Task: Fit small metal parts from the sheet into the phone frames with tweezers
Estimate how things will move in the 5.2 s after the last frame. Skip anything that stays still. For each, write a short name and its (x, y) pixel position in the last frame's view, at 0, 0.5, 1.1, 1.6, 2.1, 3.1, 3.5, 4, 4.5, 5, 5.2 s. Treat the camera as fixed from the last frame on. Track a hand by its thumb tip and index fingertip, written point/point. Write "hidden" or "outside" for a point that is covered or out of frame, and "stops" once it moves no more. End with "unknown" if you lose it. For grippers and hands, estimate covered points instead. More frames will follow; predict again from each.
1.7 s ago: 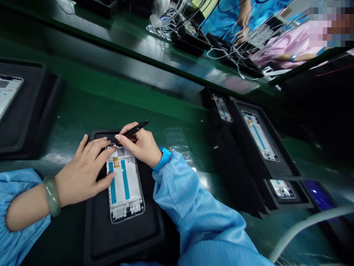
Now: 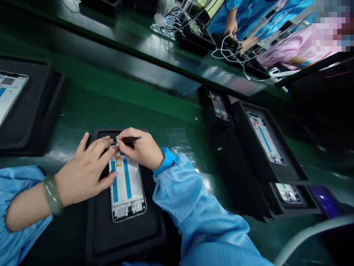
black tweezers: (128, 140) (131, 136) (137, 127) hidden hidden hidden (179, 177) (210, 167) stops
black tray with phone frame: (127, 194) (127, 194) (116, 177) (115, 120) (113, 63) stops
black tray with phone frame: (218, 106) (218, 106) (218, 106) (218, 106) (229, 93) (124, 214) (126, 204) (131, 199) stops
clear sheet of small metal parts: (183, 150) (183, 150) (183, 150) (183, 150) (183, 150) (183, 150) (196, 219) (200, 215) (195, 213) stops
left hand: (115, 170)/(120, 148) (116, 170)/(122, 148) (121, 169)/(124, 143) (109, 151)/(111, 128) (111, 159)/(113, 143) (113, 156)/(104, 125) (115, 165)/(108, 130) (183, 213)/(184, 183) (182, 202)/(180, 178) (181, 201)/(182, 180) (180, 198)/(181, 177)
right hand: (118, 140)/(119, 140) (114, 140)/(114, 139) (134, 129)/(134, 127) unknown

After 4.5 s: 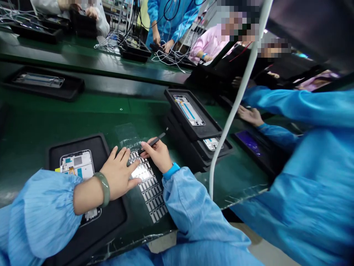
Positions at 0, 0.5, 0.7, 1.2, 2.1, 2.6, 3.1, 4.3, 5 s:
black tweezers: (153, 142) (152, 142) (152, 142) (154, 143) (162, 144) (161, 143) (161, 142) (104, 115) (89, 125)
clear sheet of small metal parts: (147, 181) (146, 180) (147, 180) (149, 180) (144, 177) (145, 176) (144, 174) (121, 143) (121, 143)
small metal part: hidden hidden hidden hidden hidden hidden (145, 149) (74, 135) (71, 145)
left hand: (141, 179)/(139, 160) (140, 178)/(141, 161) (139, 176)/(140, 160) (144, 161)/(138, 147) (139, 153)/(138, 155) (138, 154)/(140, 154) (138, 153)/(143, 145) (78, 137)/(87, 142) (74, 145)/(75, 158)
right hand: (141, 142)/(148, 144) (140, 142)/(147, 145) (141, 141)/(147, 145) (144, 141)/(149, 144) (155, 137)/(157, 141) (152, 137)/(154, 141) (153, 136)/(153, 137) (84, 108)/(87, 100) (68, 126)/(72, 120)

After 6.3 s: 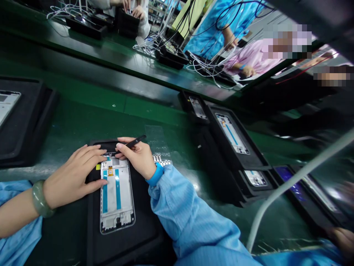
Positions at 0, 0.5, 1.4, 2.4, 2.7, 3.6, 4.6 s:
black tweezers: (130, 144) (129, 145) (129, 140) (117, 153) (127, 142) (122, 142) (127, 142)
left hand: (105, 182)/(107, 159) (104, 180)/(111, 159) (109, 177)/(113, 158) stops
right hand: (116, 145)/(116, 139) (115, 145)/(114, 140) (116, 143)/(115, 136) (110, 152)/(103, 147) (114, 145)/(113, 138) (110, 146)/(109, 138) (113, 144)/(111, 138)

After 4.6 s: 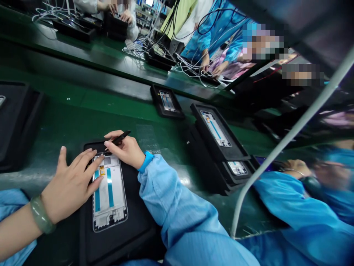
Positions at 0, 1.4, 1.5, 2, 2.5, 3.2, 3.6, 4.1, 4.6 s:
black tweezers: (118, 140) (140, 89) (140, 90) (160, 107) (159, 129) (157, 168) (160, 164) (147, 109) (139, 93)
black tray with phone frame: (112, 198) (107, 106) (112, 92) (107, 81) stops
black tray with phone frame: (167, 101) (167, 101) (167, 101) (163, 97) (123, 174) (113, 187) stops
black tray with phone frame: hidden hidden hidden hidden hidden outside outside outside (138, 72)
clear sheet of small metal parts: (148, 144) (148, 144) (148, 144) (148, 144) (148, 144) (167, 195) (169, 189) (168, 188) hidden
right hand: (103, 143)/(102, 138) (137, 95)/(139, 97) (141, 96)/(144, 97) (161, 113)/(158, 110) (126, 216)/(124, 210) (153, 175)/(151, 159) (158, 167)/(156, 153) (147, 111)/(150, 105) (139, 97)/(139, 93)

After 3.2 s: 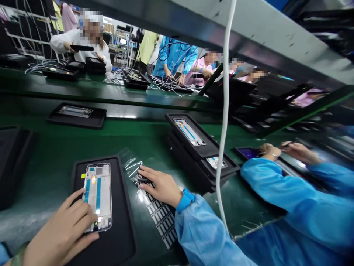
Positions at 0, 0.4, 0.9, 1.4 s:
black tweezers: (144, 180) (147, 175) (129, 127) (120, 115)
black tray with phone frame: (82, 48) (82, 48) (82, 48) (110, 102)
clear sheet of small metal parts: (154, 203) (155, 197) (154, 196) hidden
left hand: (96, 231)/(99, 221) (108, 241)/(106, 228) (102, 183)/(105, 171) (94, 168)/(97, 157)
right hand: (141, 187)/(138, 172) (145, 178)/(142, 165) (129, 129)/(131, 123) (120, 118)/(121, 115)

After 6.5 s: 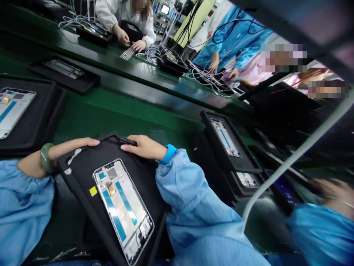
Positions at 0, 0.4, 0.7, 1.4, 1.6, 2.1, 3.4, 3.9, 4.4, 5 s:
black tweezers: (128, 141) (149, 103) (154, 100) (167, 94) (177, 123) (179, 157) (189, 162) (186, 161) (192, 156) (172, 152)
black tray with phone frame: (115, 199) (115, 123) (124, 115) (145, 96) (151, 101) stops
clear sheet of small metal parts: hidden (166, 174) (166, 174) (166, 174) (166, 174) (171, 193) (164, 192) (165, 191) (170, 189) (172, 201)
small metal part: hidden hidden hidden hidden hidden hidden hidden hidden (172, 154) (150, 156)
right hand: (121, 145)/(126, 145) (144, 110)/(145, 116) unknown

